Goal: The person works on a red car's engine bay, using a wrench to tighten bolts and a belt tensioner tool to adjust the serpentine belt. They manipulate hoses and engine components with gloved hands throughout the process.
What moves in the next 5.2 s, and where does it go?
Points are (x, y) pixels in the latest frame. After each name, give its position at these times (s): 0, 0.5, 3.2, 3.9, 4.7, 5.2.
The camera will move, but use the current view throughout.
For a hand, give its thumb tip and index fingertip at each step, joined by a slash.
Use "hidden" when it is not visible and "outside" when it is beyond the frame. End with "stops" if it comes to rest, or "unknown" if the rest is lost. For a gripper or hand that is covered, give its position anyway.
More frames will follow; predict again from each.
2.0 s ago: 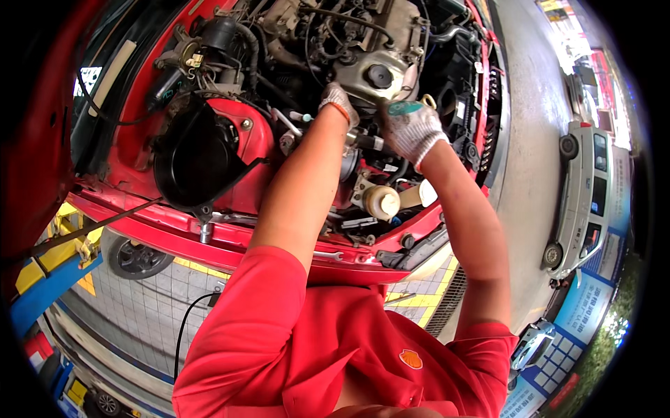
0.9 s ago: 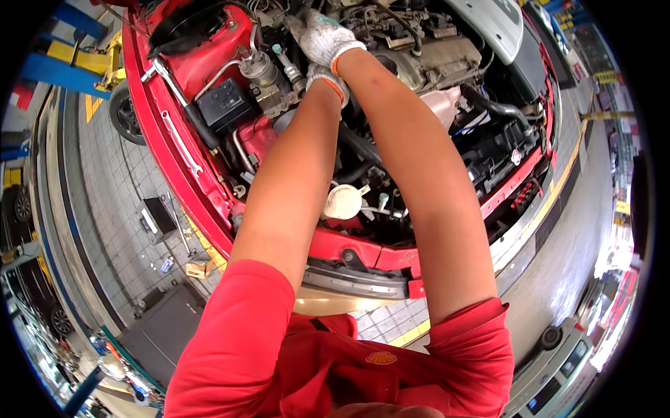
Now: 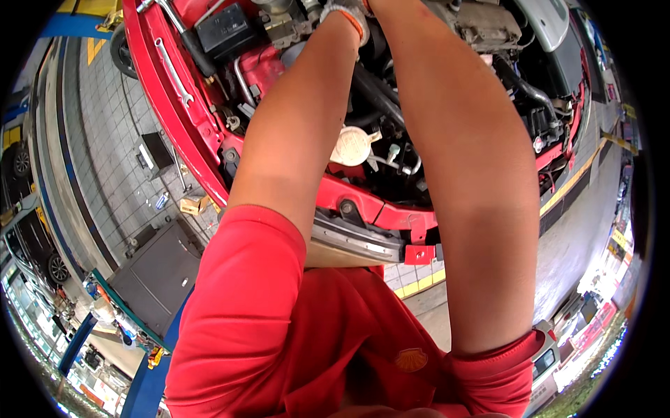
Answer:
offset ring wrench: hidden hidden hidden outside (343, 309) (226, 326)
left hand: (357, 42)/(360, 20) (373, 42)/(370, 25) (352, 13)/(336, 11) (426, 42)/(424, 42) (267, 349)/(271, 348) (242, 327)/(247, 324)
right hand: outside outside outside outside (400, 327)/(410, 312) (181, 311)/(185, 305)

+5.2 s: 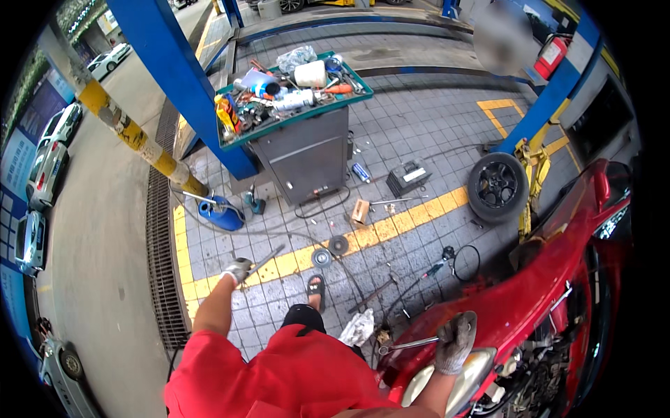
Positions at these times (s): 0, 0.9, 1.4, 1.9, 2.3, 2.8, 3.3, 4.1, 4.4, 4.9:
offset ring wrench: (416, 344) (379, 228) (397, 221) (399, 229) (416, 327) hidden hidden hidden hidden hidden
long L-shaped steel socket bar: (386, 202) (389, 209) (389, 212) (361, 219) (357, 282) outside outside outside outside outside
left hand: (251, 261)/(250, 266) (373, 210)/(369, 206) (373, 205)/(373, 205) (334, 193)/(337, 192) (341, 233)/(351, 233) (452, 416)/(462, 417) outside (479, 412)/(484, 407) outside/(493, 414) (495, 406)/(492, 414)
right hand: (466, 319)/(468, 322) (395, 227)/(391, 229) (400, 220)/(396, 222) (419, 224)/(417, 220) (451, 328)/(438, 324) outside outside outside outside outside

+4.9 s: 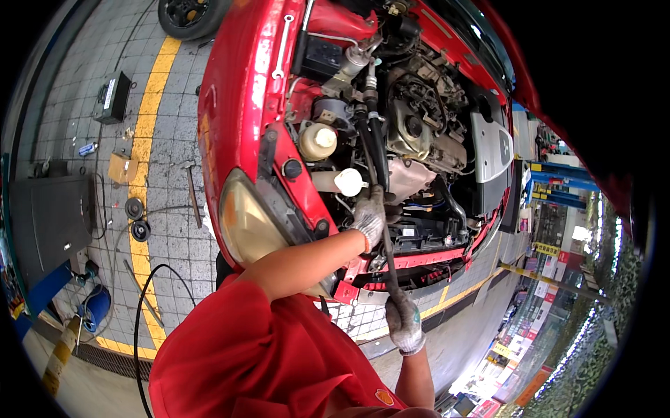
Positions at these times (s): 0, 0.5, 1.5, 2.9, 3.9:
long L-shaped steel socket bar: (386, 235) (386, 220) (402, 272) (429, 203) (434, 198)
left hand: (378, 185)/(386, 194) (378, 183)/(384, 194) (408, 263)/(409, 266) (416, 182)/(421, 188) (416, 172)/(424, 180)
right hand: (393, 305)/(390, 285) (402, 299)/(398, 283) (448, 355)/(445, 345) (489, 258)/(478, 251) (486, 262)/(478, 251)

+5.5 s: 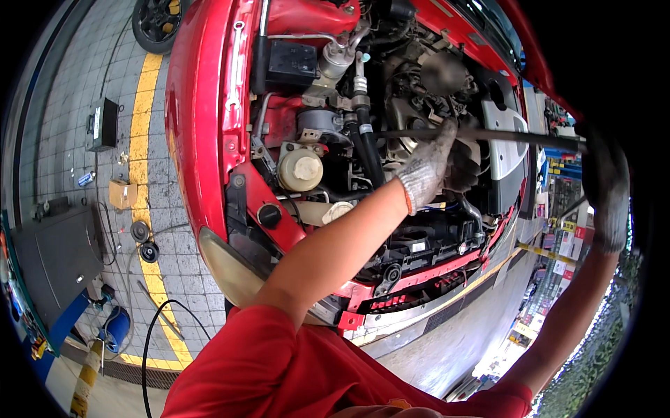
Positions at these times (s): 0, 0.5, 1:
long L-shaped steel socket bar: (482, 135) (428, 92) (403, 82)
left hand: (448, 120)/(465, 155) (527, 38)/(517, 34) outside

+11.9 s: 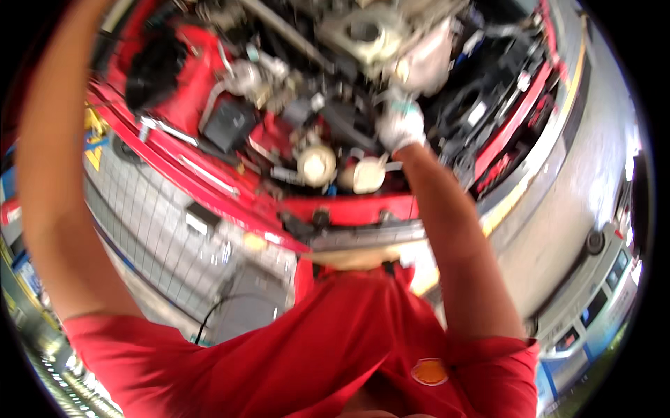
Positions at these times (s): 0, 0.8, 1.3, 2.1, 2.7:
offset ring wrench: hidden (350, 75) (490, 161) (330, 284) (335, 198)
long L-shaped steel socket bar: hidden (293, 115) (483, 152) (266, 264) (296, 224)
right hand: (376, 106)/(392, 103) (387, 79)/(383, 70) (490, 183)/(491, 171) (348, 292)/(346, 286) (342, 204)/(346, 199)

